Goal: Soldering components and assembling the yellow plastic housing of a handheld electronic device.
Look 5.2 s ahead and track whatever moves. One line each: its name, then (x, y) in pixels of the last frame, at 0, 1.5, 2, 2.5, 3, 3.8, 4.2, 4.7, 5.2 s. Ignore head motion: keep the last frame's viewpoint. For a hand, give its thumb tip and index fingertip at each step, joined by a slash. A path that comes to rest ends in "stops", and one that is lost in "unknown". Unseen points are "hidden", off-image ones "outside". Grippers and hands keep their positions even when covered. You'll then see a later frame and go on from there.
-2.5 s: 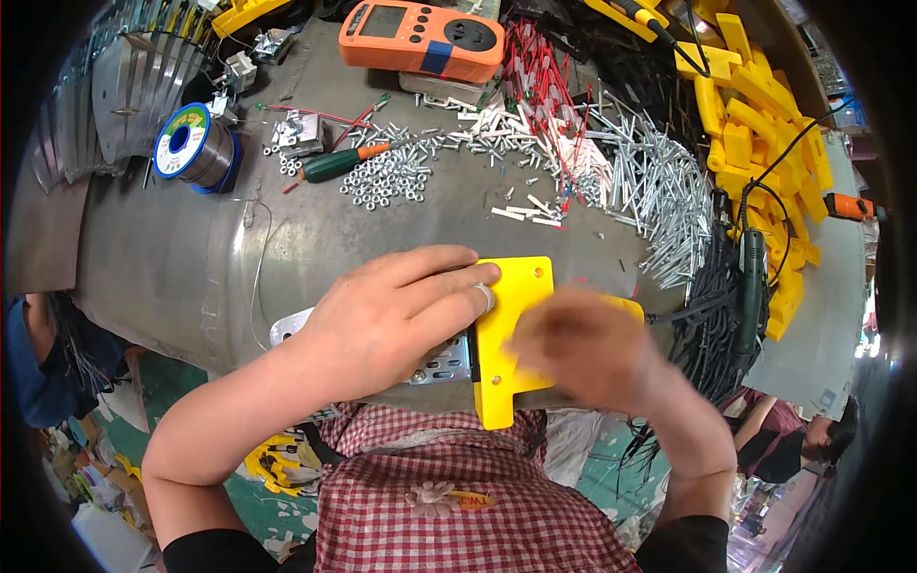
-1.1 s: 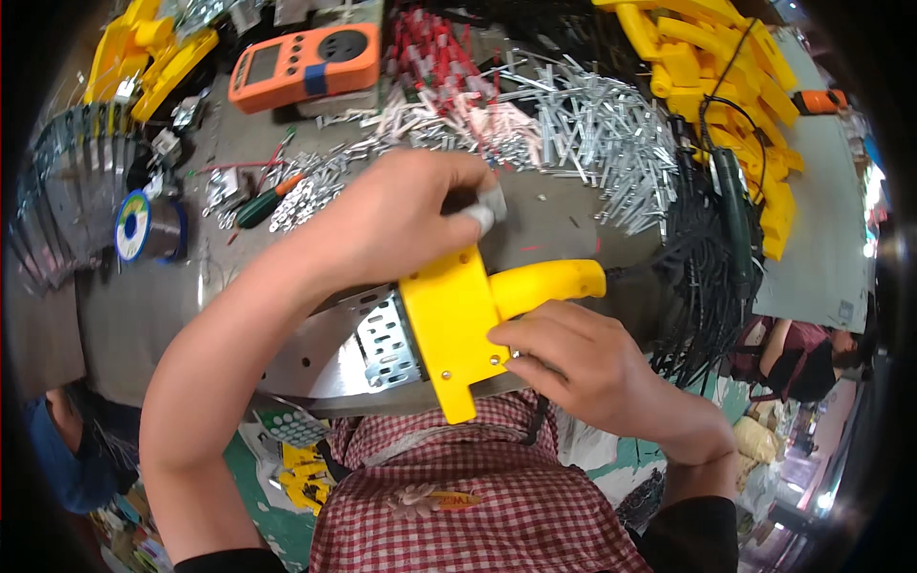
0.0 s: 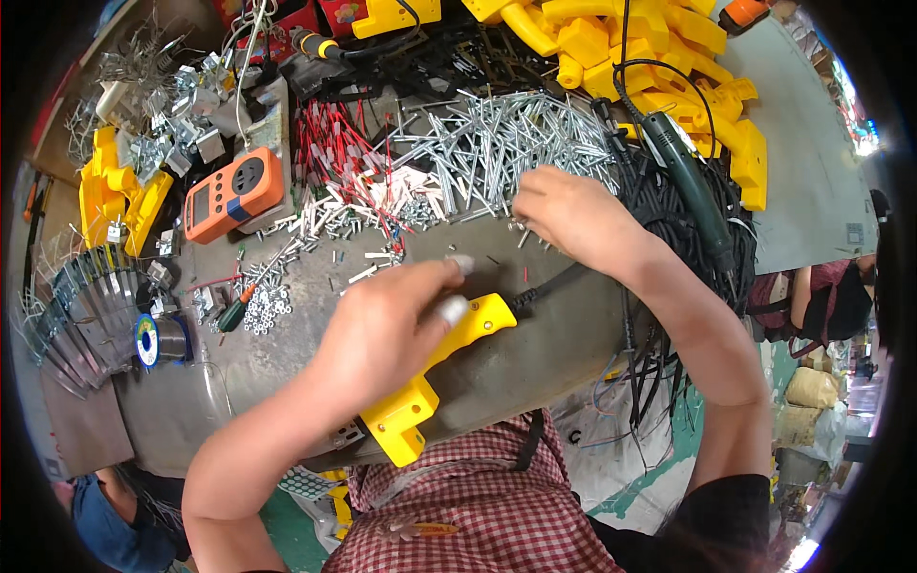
yellow handheld welder with metal plate and cord: (401, 394) (387, 395) (379, 384) (390, 379) (394, 375) (395, 368) (409, 360) (407, 364) (416, 352)
dark green electric screwdriver: (688, 183) (688, 183) (743, 206) (667, 354) (633, 410) (641, 344) (660, 429) (703, 340) (527, 535)
left hand: (448, 312)/(456, 264) (395, 334)/(403, 320) (469, 368)/(486, 309) (468, 367)/(484, 316) (471, 358)/(479, 324) (472, 368)/(480, 327) (480, 365)/(482, 334) (488, 359)/(483, 321) (474, 334)/(475, 311)
right hand: (537, 227)/(531, 220) (450, 416)/(437, 402) (721, 250)/(736, 198) (602, 392)/(629, 228) (566, 458)/(625, 320) (567, 429)/(594, 275) (541, 468)/(691, 247) (724, 406)/(765, 166) (476, 549)/(478, 471)

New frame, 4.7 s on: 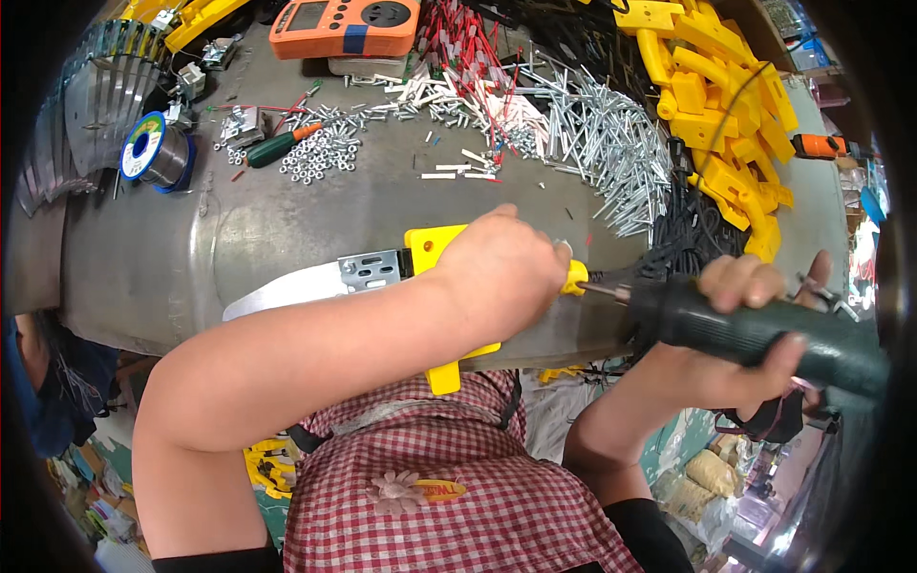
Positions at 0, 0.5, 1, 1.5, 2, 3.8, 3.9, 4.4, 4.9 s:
yellow handheld welder with metal plate and cord: (444, 279) (460, 270) (472, 288) (486, 301) (483, 294) (471, 298) (471, 301) (459, 306) (453, 311)
dark green electric screwdriver: (752, 332) (635, 464) (584, 513) (407, 539) (341, 541) (720, 173) (672, 94) (796, 309) (673, 279)
left hand: (532, 302)/(543, 265) (533, 273)/(539, 253) (458, 297)/(450, 213) (465, 313)/(477, 222) (472, 300)/(477, 223) (467, 296)/(470, 229) (468, 297)/(471, 230) (450, 304)/(461, 234) (419, 322)/(468, 239)
right hand: (797, 349)/(816, 245) (581, 478)/(635, 377) (548, 517)/(652, 406) (486, 529)/(565, 451) (467, 517)/(514, 386) (632, 221)/(573, 103) (621, 251)/(569, 101) (631, 333)/(657, 116) (727, 270)/(709, 241)

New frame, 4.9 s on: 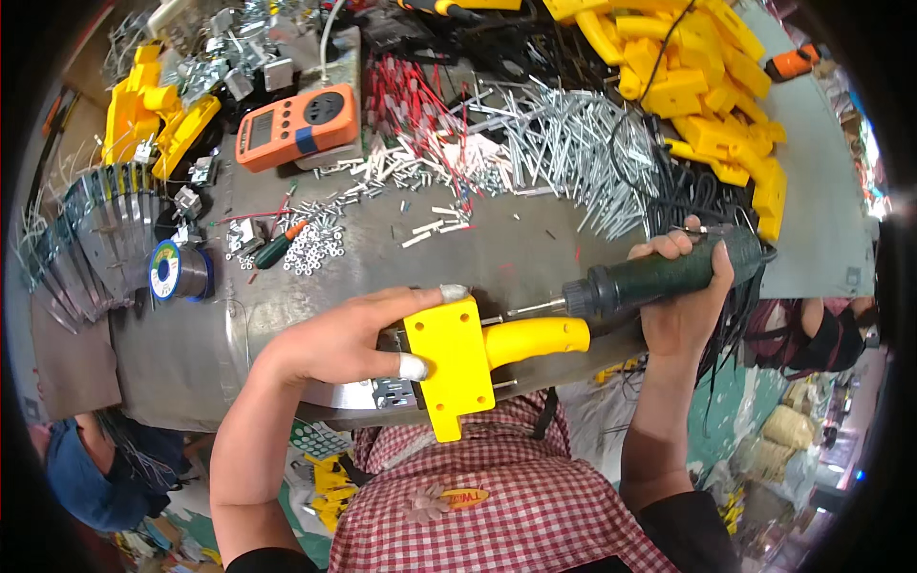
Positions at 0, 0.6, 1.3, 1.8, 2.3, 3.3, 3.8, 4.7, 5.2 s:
dark green electric screwdriver: (659, 276) (613, 285) (617, 288) (611, 287) (610, 290) (622, 292) (646, 345) (631, 344) (633, 346)
left hand: (424, 374)/(453, 291) (410, 378)/(432, 297) (295, 295)/(299, 282) (369, 350)/(360, 350) (383, 358)/(375, 359) (387, 349)/(386, 333) (368, 339)/(372, 323) (303, 286)/(306, 277) (358, 386)/(354, 386)
right hand: (722, 245)/(696, 221) (680, 253)/(653, 226) (685, 259)/(658, 229) (684, 257)/(658, 233) (681, 260)/(658, 239) (695, 264)/(668, 236) (706, 314)/(680, 280) (693, 316)/(672, 281) (697, 319)/(670, 283)

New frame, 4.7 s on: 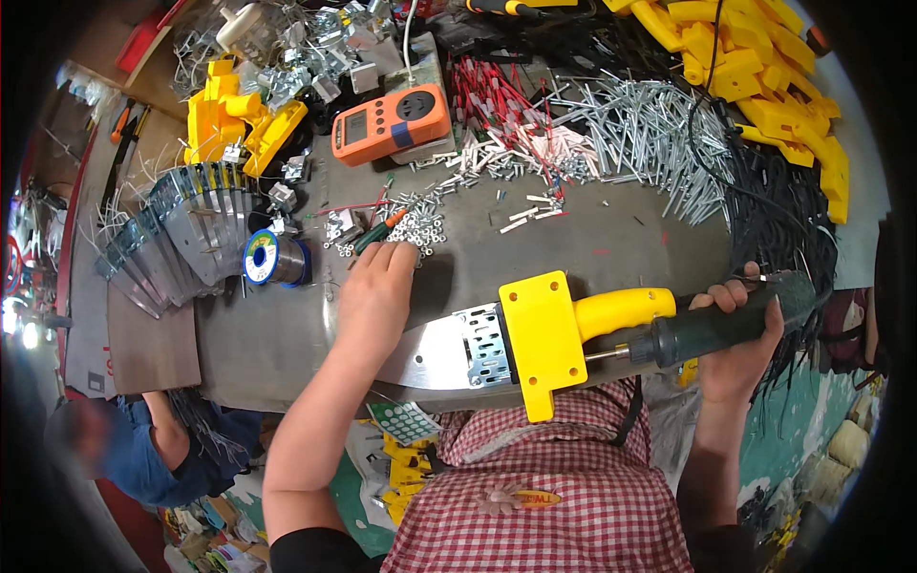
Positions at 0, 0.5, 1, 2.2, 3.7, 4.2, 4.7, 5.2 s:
yellow handheld welder with metal plate and cord: (543, 334) (543, 334) (543, 334) (549, 333) (364, 308) (328, 315) (349, 292) (349, 325)
dark green electric screwdriver: (716, 324) (719, 325) (714, 332) (713, 328) (815, 206) stops
left hand: (402, 271)/(406, 261) (454, 365)/(451, 363) (486, 389)/(483, 386) (501, 391)/(499, 376) (399, 369)/(378, 311) (332, 363)/(283, 305) (313, 324)/(288, 298) (327, 394)/(283, 364)
right hand: (773, 298)/(752, 262) (776, 300)/(751, 264) (770, 306)/(748, 277) (767, 299)/(747, 277) (550, 161)/(558, 147) (414, 73)/(415, 69) (416, 87)/(424, 67) (417, 77)/(418, 66)

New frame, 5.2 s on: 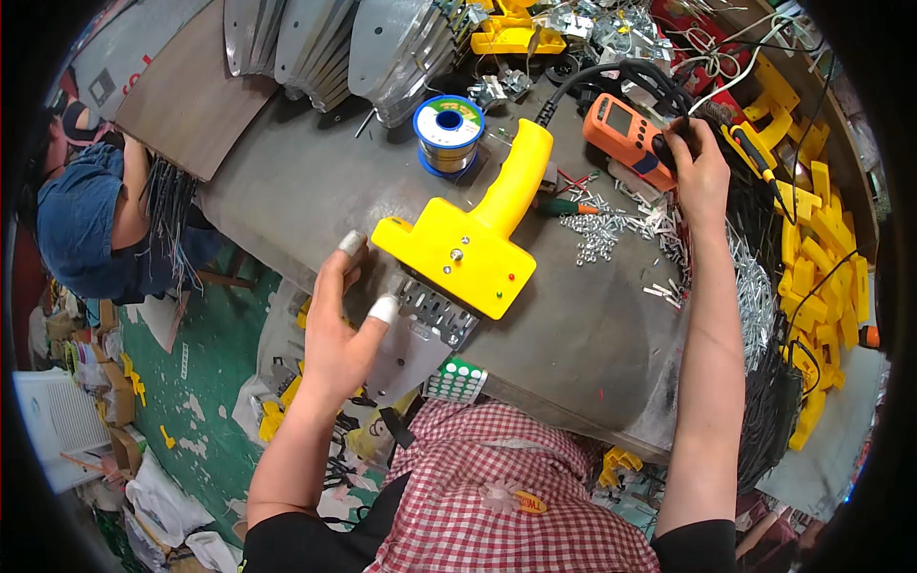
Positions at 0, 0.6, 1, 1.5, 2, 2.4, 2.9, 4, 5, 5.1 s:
yellow handheld welder with metal plate and cord: (466, 258) (461, 271) (477, 288) (484, 300) (471, 302) (480, 283) (481, 288) (472, 272) (478, 246) (470, 239)
black round dial knob: hidden hidden hidden hidden (586, 227) (589, 337) (520, 324) (507, 288) (471, 246) (458, 237)
left hand: (380, 305)/(353, 238) (401, 307)/(387, 265) (471, 369)/(457, 305) (492, 376)/(474, 314) (491, 375)/(462, 309) (489, 356)/(454, 290) (497, 362)/(471, 296) (488, 339)/(459, 270) (437, 269)/(403, 208) (426, 257)/(397, 201)
right hand: (670, 134)/(673, 126) (656, 143)/(665, 130) (666, 169)/(676, 168) (564, 85)/(567, 85) (609, 213)/(600, 207) (621, 336)/(626, 308) (541, 338)/(544, 302) (523, 318)/(519, 299) (658, 126)/(694, 102) (647, 119)/(662, 103)

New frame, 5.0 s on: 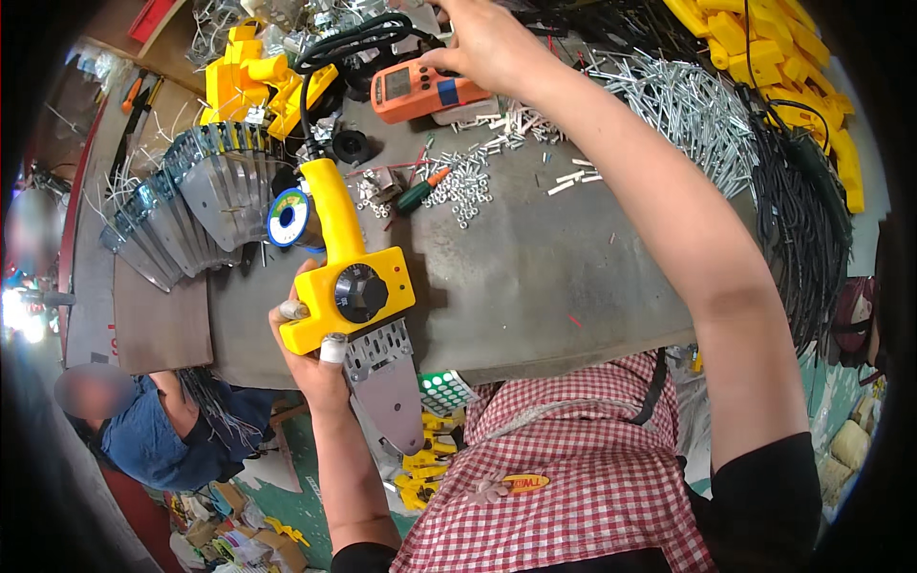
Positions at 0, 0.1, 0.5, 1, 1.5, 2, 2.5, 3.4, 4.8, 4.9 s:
yellow handheld welder with metal plate and cord: (358, 291) (355, 289) (363, 296) (363, 296) (363, 296) (363, 296) (363, 296) (374, 280) (393, 288) (392, 288)
black round dial knob: (360, 292) (351, 292) (347, 302) (337, 300) (319, 309) (321, 329) (336, 332) (376, 285) (455, 265) (453, 268)
left hand: (341, 330)/(299, 306) (331, 327)/(297, 301) (323, 319)/(290, 286) (335, 328)/(324, 288) (316, 330)/(290, 287) (316, 354)/(285, 311) (320, 361)/(303, 319) (341, 318)/(326, 290) (414, 353)/(350, 328) (415, 354)/(350, 328)
right hand: (427, 54)/(435, 1) (421, 56)/(420, 30) (437, 53)/(438, 28) (439, 51)/(440, 29) (435, 51)/(435, 32) (436, 53)/(434, 31) (449, 54)/(445, 27) (389, 310)/(348, 285) (457, 310)/(436, 263) (454, 312)/(429, 272)

